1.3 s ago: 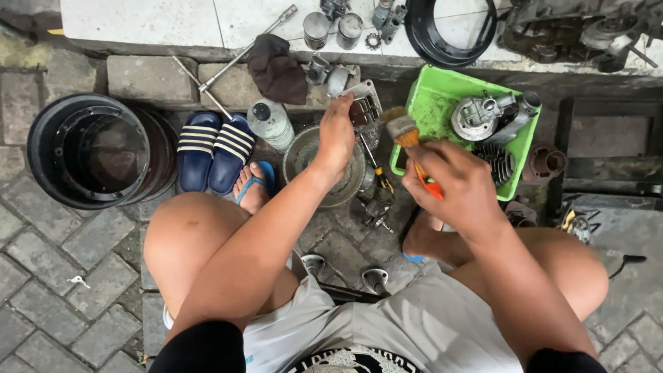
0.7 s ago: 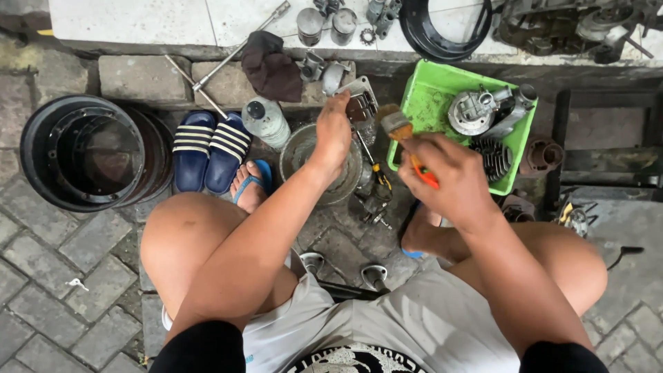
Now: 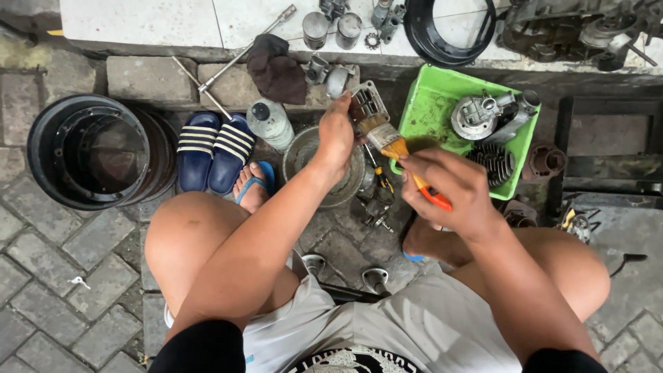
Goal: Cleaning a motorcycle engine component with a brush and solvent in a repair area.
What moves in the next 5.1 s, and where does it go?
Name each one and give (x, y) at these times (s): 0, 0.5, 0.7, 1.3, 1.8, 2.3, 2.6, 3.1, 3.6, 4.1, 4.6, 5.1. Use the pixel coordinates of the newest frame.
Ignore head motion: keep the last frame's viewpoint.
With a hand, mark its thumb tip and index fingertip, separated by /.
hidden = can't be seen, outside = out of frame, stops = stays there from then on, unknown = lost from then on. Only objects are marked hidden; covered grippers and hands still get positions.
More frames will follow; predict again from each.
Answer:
paintbrush with orange-tipped handle: (404, 162) (398, 165) (400, 159) (397, 161) (407, 158) (445, 148) (451, 153) (457, 129) (451, 125) (483, 140) (437, 145) (438, 161)
square metal reed valve block: (367, 106) (365, 107) (366, 104) (365, 104) (369, 99) (388, 111) (393, 113) (407, 119) (418, 133) (393, 122) (395, 125) (399, 117)
left hand: (345, 94)/(359, 99) (344, 91)/(357, 102) (341, 90)/(356, 100) (343, 94)/(355, 102) (350, 82)/(355, 89) (391, 128)/(384, 115) (391, 131)/(382, 120) (378, 139)/(398, 125) (404, 152)/(412, 104) (394, 135)/(399, 110) (394, 129)/(402, 104) (393, 128)/(394, 109)
right hand: (406, 172)/(399, 166) (398, 174)/(392, 167) (399, 172)/(394, 164) (398, 173)/(391, 163) (400, 179)/(402, 158) (446, 156)/(443, 147) (455, 159)/(450, 151) (451, 124)/(437, 126) (435, 123)/(437, 119) (489, 142)/(477, 125) (431, 158)/(426, 142) (430, 168)/(425, 156)

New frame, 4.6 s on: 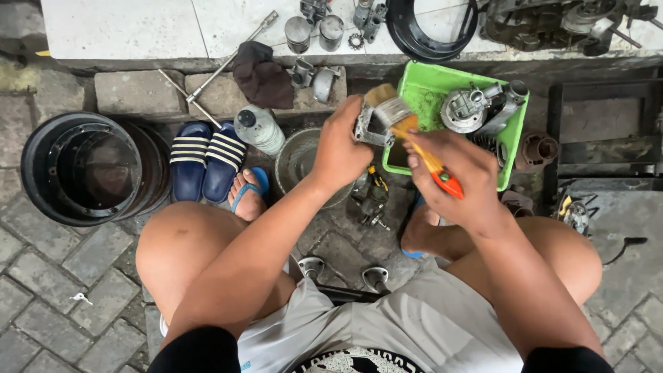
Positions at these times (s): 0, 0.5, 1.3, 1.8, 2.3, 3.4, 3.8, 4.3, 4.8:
paintbrush with orange-tipped handle: (413, 140) (416, 156) (405, 135) (407, 143) (430, 138) (423, 147) (403, 154) (419, 142) (427, 143)
left hand: (375, 127)/(380, 102) (375, 126)/(374, 107) (390, 133)/(381, 98) (396, 139)/(377, 106) (391, 143)/(376, 107) (388, 145)/(384, 105) (385, 150)/(381, 110) (382, 140)/(370, 97) (382, 139)/(371, 94)
right hand: (408, 154)/(402, 137) (409, 164)/(403, 152) (403, 145)/(403, 126) (402, 153)/(396, 138) (424, 141)/(418, 131) (411, 149)/(403, 137) (394, 147)/(385, 136) (419, 144)/(415, 127) (427, 143)/(419, 134)

